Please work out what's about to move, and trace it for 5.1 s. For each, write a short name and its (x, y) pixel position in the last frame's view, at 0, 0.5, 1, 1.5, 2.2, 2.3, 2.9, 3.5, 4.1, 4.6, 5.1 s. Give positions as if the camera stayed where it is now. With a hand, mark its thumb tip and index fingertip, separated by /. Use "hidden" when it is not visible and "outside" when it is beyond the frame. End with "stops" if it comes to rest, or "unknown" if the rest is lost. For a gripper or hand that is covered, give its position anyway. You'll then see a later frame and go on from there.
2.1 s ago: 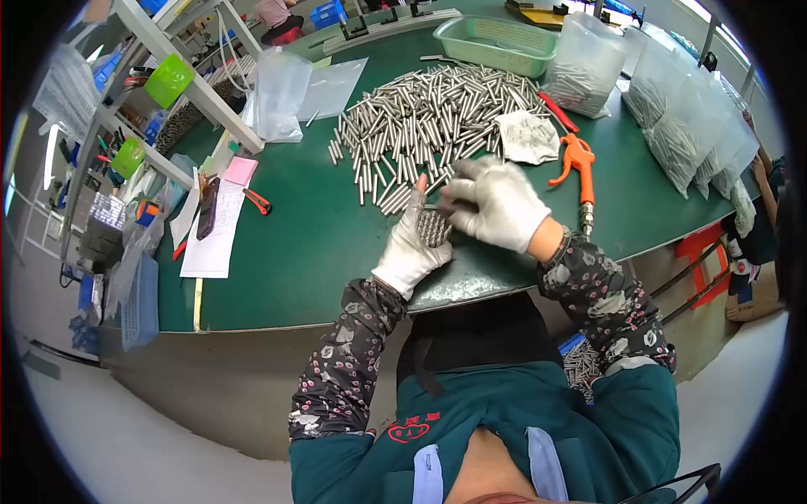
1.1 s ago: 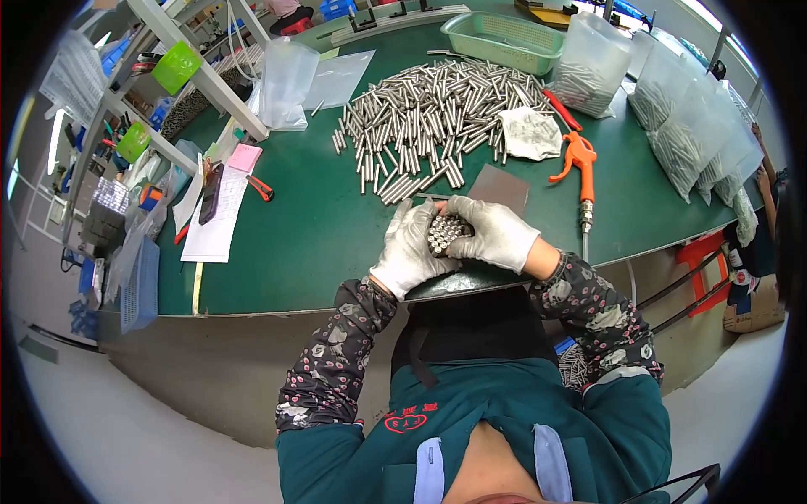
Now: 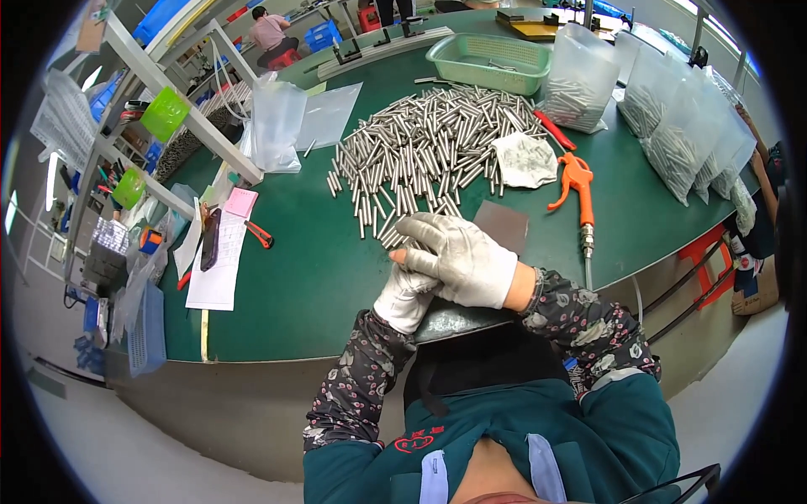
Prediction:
bundle of short metal rods: (416, 256) (413, 261) (401, 257) (444, 255) (441, 273) (452, 258) stops
dark brown sanding block: (502, 227) (502, 227) (502, 227) (494, 209) (452, 243) (475, 210) (496, 200) (565, 192) (614, 188) stops
thin metal file with red handle: (467, 238) (467, 238) (467, 238) (467, 238) (467, 238) (467, 238) (467, 238) (467, 238) (497, 247) (485, 270) (481, 269)
left hand: (439, 275)/(434, 234) (434, 276)/(435, 237) (432, 274)/(426, 233) (465, 276)/(448, 230) (463, 281)/(454, 235) (468, 287)/(463, 239) (468, 286)/(460, 236) (467, 285)/(457, 236) (470, 284)/(458, 233) (469, 284)/(458, 235) (466, 287)/(463, 240)
right hand: (431, 283)/(395, 251) (424, 282)/(393, 244) (421, 293)/(388, 235) (497, 239)/(491, 194) (463, 273)/(437, 236) (478, 241)/(459, 208) (494, 231)/(481, 190) (563, 180)/(573, 149) (527, 264)/(512, 251) (517, 305)/(496, 271) (518, 296)/(489, 265)

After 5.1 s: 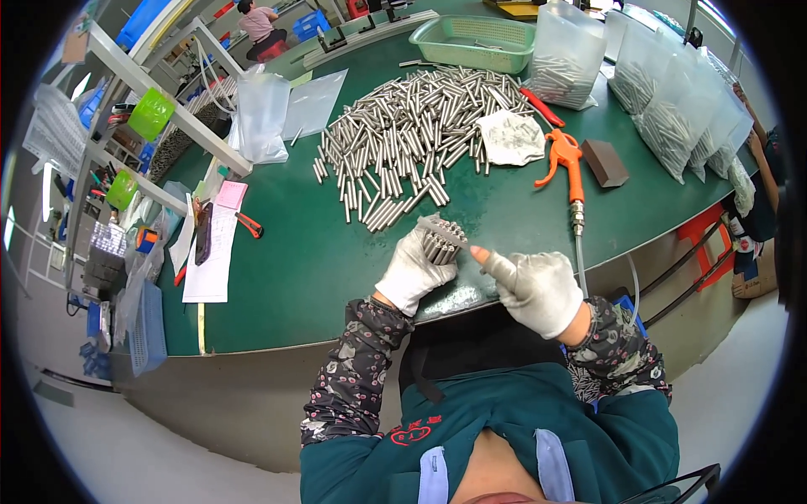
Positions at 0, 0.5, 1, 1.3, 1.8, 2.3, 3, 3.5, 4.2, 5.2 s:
thin metal file with red handle: (468, 248) (469, 238) (467, 215) (455, 232) (454, 231) (455, 226) (471, 220) (461, 225) (466, 211) (445, 250)
left hand: (456, 268)/(452, 220) (458, 271)/(457, 231) (458, 272)/(454, 225) (456, 275)/(456, 235) (456, 270)/(455, 229) (454, 273)/(459, 235) (455, 278)/(456, 233) (454, 284)/(460, 243) (453, 283)/(453, 232) (454, 280)/(454, 228)
right hand: (508, 276)/(476, 244) (508, 267)/(479, 236) (504, 247)/(477, 215) (492, 270)/(464, 238) (488, 267)/(464, 235) (495, 260)/(464, 225) (510, 254)/(481, 216) (496, 260)/(466, 227) (498, 244)/(474, 214) (485, 282)/(456, 251)

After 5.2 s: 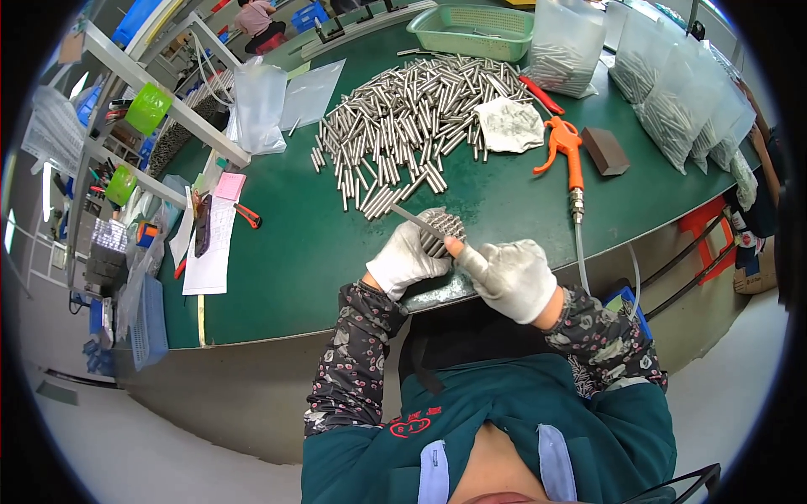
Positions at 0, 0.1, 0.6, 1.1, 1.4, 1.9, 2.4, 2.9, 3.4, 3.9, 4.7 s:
bundle of short metal rods: (441, 234) (437, 236) (431, 230) (429, 227) (428, 230) (421, 222) (421, 220) (424, 221) (415, 224) (412, 233) hidden
dark brown sanding block: (605, 151) (605, 151) (605, 151) (605, 151) (605, 151) (605, 151) (605, 151) (605, 151) (592, 145) (598, 144) (423, 222)
thin metal file with red handle: (441, 237) (440, 212) (493, 225) (441, 235) (461, 231) (446, 216) (446, 232) (481, 189) (491, 201) stops
left hand: (451, 268)/(451, 216) (450, 270)/(453, 216) (450, 264)/(441, 207) (448, 263)/(445, 216) (445, 264)/(442, 217) (446, 246)/(436, 211) (447, 236)/(432, 204) (446, 241)/(426, 202) (437, 246)/(420, 206) (434, 253)/(420, 216) (445, 258)/(433, 209)
right hand: (482, 270)/(452, 239) (478, 248)/(451, 216) (521, 260)/(496, 229) (478, 269)/(449, 238) (497, 267)/(471, 230) (477, 258)/(454, 218) (473, 274)/(453, 235) (499, 219)/(489, 187) (577, 163)/(605, 128) (629, 136)/(585, 124) (446, 256)/(410, 225)

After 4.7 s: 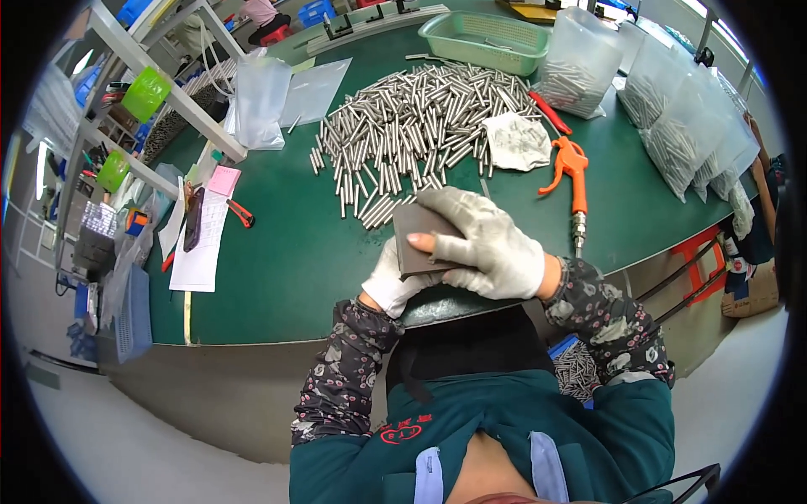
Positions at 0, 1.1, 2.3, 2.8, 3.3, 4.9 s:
dark brown sanding block: (429, 238) (463, 186) (601, 178) stops
left hand: (444, 273)/(434, 222) (449, 273)/(441, 223) (450, 274)/(437, 224) (457, 275)/(443, 212) (456, 271)/(438, 203) (454, 266)/(420, 189)
right hand: (447, 273)/(414, 240) (465, 218)/(447, 193) (437, 264)/(442, 236) (439, 262)/(440, 233) (437, 261)/(435, 230) (455, 259)/(454, 224)

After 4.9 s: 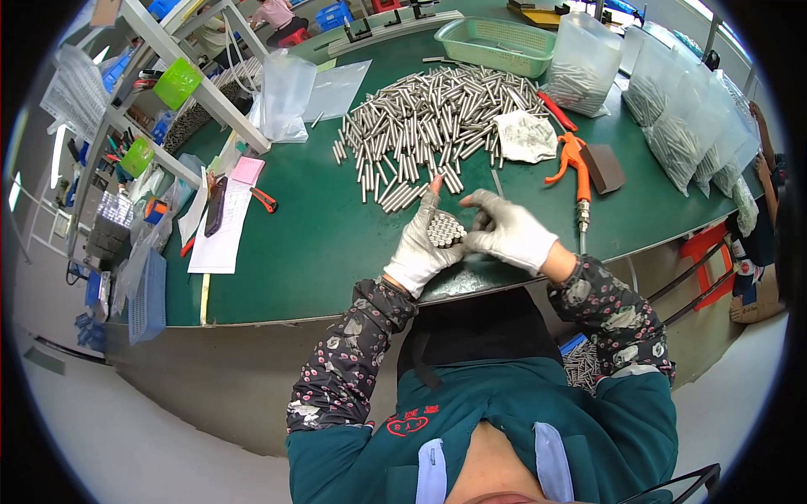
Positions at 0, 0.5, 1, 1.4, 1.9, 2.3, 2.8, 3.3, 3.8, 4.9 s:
bundle of short metal rods: (444, 229) (448, 229) (450, 230) (452, 230) (452, 229) (445, 244) (449, 229) (445, 232) (442, 237) (450, 247)
dark brown sanding block: (603, 168) (601, 164) (463, 233) (496, 173) (494, 172) (458, 212) (518, 183) (527, 188) stops
left hand: (467, 251)/(436, 178) (464, 252)/(434, 177) (461, 213)/(456, 193) (469, 251)/(431, 173) (464, 239)/(440, 179) (467, 250)/(426, 172) (461, 251)/(430, 175) (467, 248)/(438, 175) (466, 248)/(430, 176) (465, 272)/(437, 192)
right hand: (468, 242)/(467, 210) (594, 184)/(615, 157) (475, 272)/(455, 227) (494, 215)/(487, 175) (495, 208)/(483, 173) (480, 226)/(465, 192) (520, 205)/(521, 174) (456, 221)/(452, 212) (451, 213)/(447, 204) (514, 49)/(513, 41)

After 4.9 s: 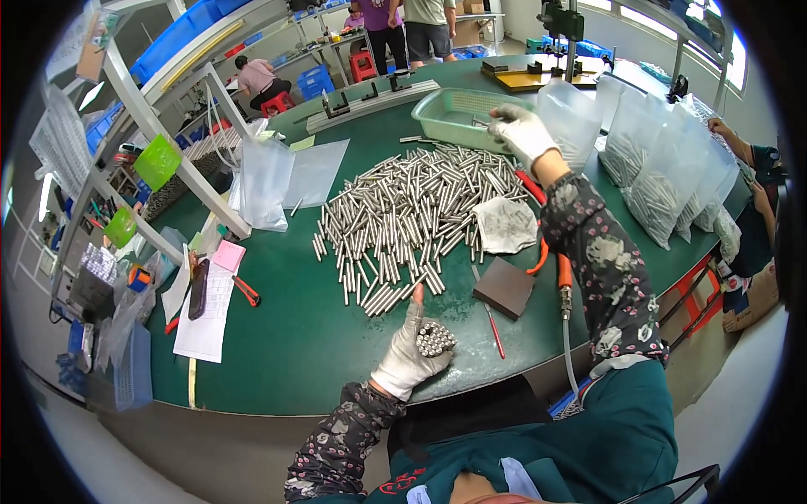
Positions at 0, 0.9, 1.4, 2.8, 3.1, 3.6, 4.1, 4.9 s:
bundle of short metal rods: (434, 339) (437, 323) (435, 321) (420, 324) (424, 322) (419, 327) (421, 330) (420, 333)
dark brown sanding block: (504, 287) (493, 278) (443, 293) (497, 280) stops
left hand: (450, 360)/(419, 288) (450, 345)/(418, 272) (451, 339)/(409, 267) (445, 346)/(393, 275) stops
right hand: (493, 128)/(491, 118) (497, 304)/(492, 263) (462, 312)/(446, 287) (432, 339)/(423, 312) (433, 336)/(424, 308) (428, 323)/(422, 314) (429, 318)/(423, 310) (429, 318)/(424, 308)

